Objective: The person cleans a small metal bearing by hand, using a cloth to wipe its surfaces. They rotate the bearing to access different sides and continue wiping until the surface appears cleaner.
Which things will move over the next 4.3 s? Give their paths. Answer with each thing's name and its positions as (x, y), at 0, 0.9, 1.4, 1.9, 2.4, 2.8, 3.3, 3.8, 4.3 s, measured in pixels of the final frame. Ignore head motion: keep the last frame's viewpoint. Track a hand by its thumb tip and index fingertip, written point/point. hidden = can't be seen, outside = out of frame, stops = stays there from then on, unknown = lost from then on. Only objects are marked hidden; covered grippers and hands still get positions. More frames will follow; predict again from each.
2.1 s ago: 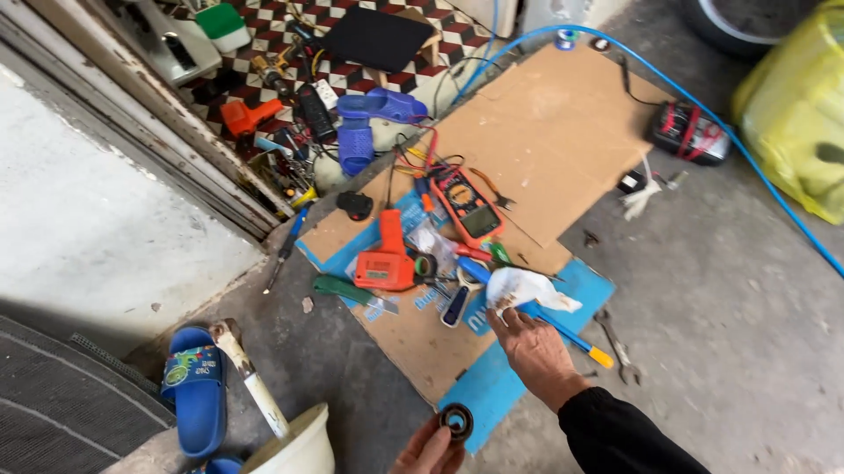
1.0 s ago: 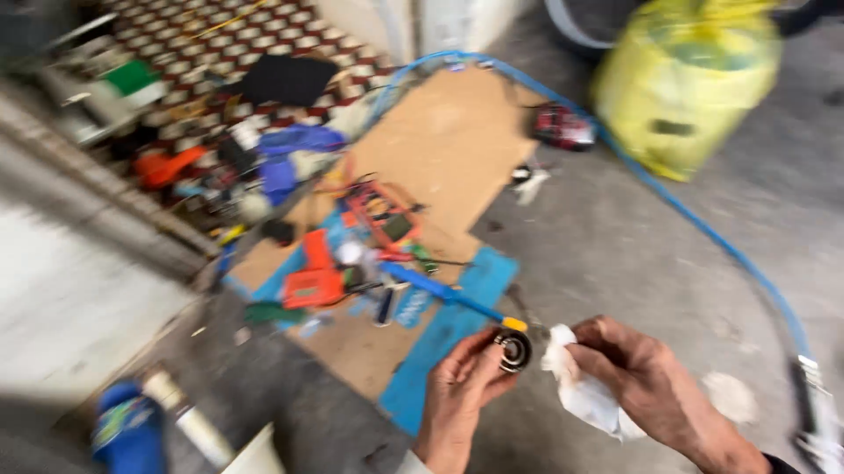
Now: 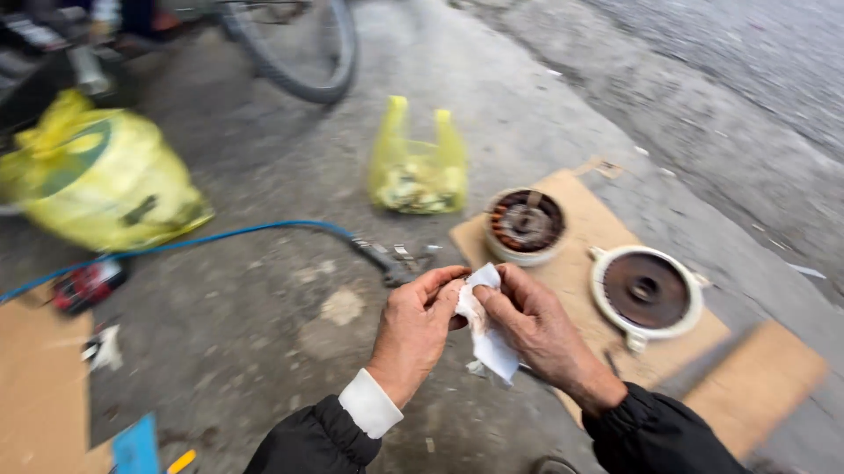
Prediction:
small metal ball bearing: hidden (604, 334) (611, 350) (614, 356) (618, 363) (604, 361) (614, 365) (614, 365) (606, 368)
stained white cloth: (485, 323) (647, 370) (611, 378) (624, 387) (620, 393) (613, 403) (628, 402) (633, 412) (606, 410)
left hand: (459, 287)/(470, 273) (596, 328)/(591, 324) (605, 360)/(603, 344) (611, 375)/(618, 356) (613, 366)/(612, 352) (602, 366)/(594, 354) (613, 367)/(600, 357) (610, 363)/(597, 356) (606, 374)/(600, 363)
right hand: (479, 291)/(478, 300) (673, 358)/(668, 344) (624, 359)/(631, 351) (629, 356)/(627, 364) (630, 371)/(627, 359) (630, 385)/(637, 379) (638, 379)/(635, 378) (653, 384)/(655, 377) (618, 377)/(621, 380)

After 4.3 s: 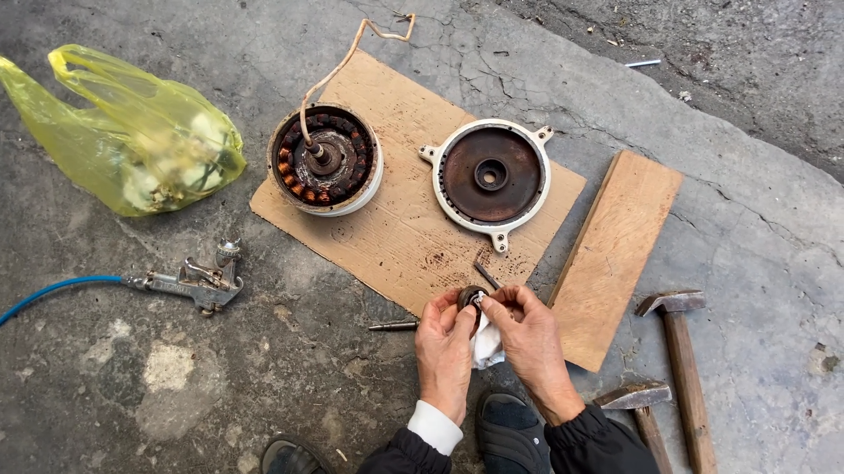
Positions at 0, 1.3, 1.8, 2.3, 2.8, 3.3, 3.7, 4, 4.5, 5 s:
small metal ball bearing: (471, 300) (477, 302) (463, 301) (460, 298) (464, 299) (467, 300) (450, 294) (456, 292) (460, 303) (440, 289)
stained white cloth: (485, 342) (484, 350) (485, 336) (487, 340) (474, 347) (477, 347) (485, 337) (468, 350) (480, 346) (489, 347)
left hand: (472, 308)/(464, 296) (468, 303)/(465, 292) (457, 300)/(447, 291) (453, 298)/(446, 287) (455, 302)/(452, 285) (461, 304)/(458, 287) (439, 298)/(439, 285) (446, 295)/(443, 287) (455, 302)/(450, 294) (430, 290)/(429, 277)
right hand: (486, 301)/(491, 301) (490, 299)/(490, 300) (490, 302)/(491, 295) (495, 304)/(497, 300) (470, 312)/(481, 294) (480, 300)/(479, 307) (491, 298)/(491, 291) (465, 308)/(468, 296) (483, 299)/(483, 312) (486, 310)/(477, 297)

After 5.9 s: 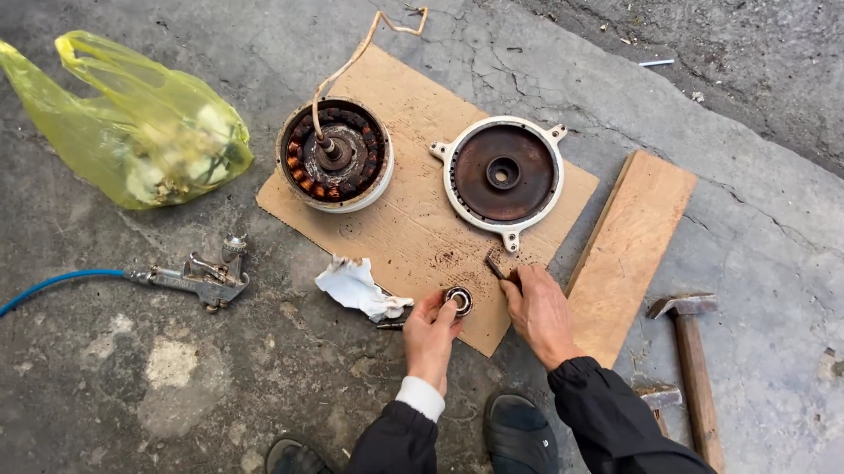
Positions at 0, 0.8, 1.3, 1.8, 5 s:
thin rusty metal file: (498, 273) (482, 306) (479, 305) (477, 302) hidden
left hand: (451, 303)/(447, 294) (469, 312)/(447, 290) (467, 309)/(450, 290) (466, 311)/(450, 291) outside
right hand: (505, 284)/(518, 292) (486, 318)/(482, 296) (480, 319)/(474, 295) (480, 313)/(474, 292) unknown

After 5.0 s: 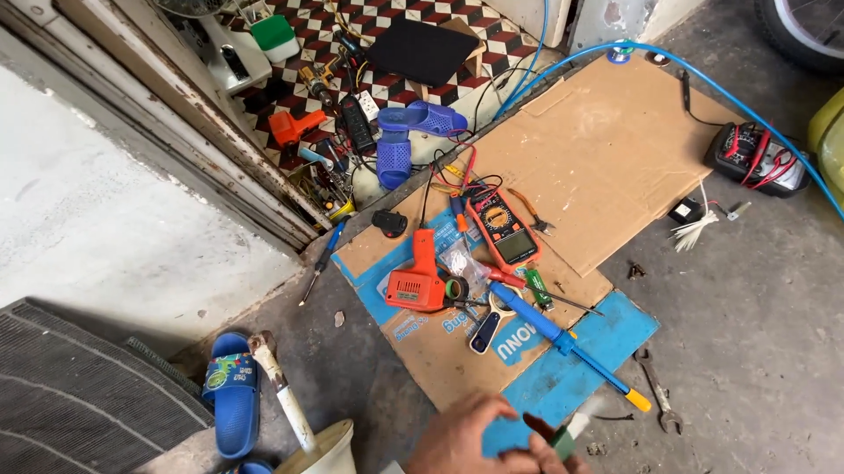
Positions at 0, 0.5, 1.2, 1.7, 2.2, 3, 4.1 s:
small black flashlight: (389, 222) (394, 224) outside hidden outside outside outside
left hand: (524, 445)/(514, 419) (387, 243)/(397, 219) outside outside outside outside outside

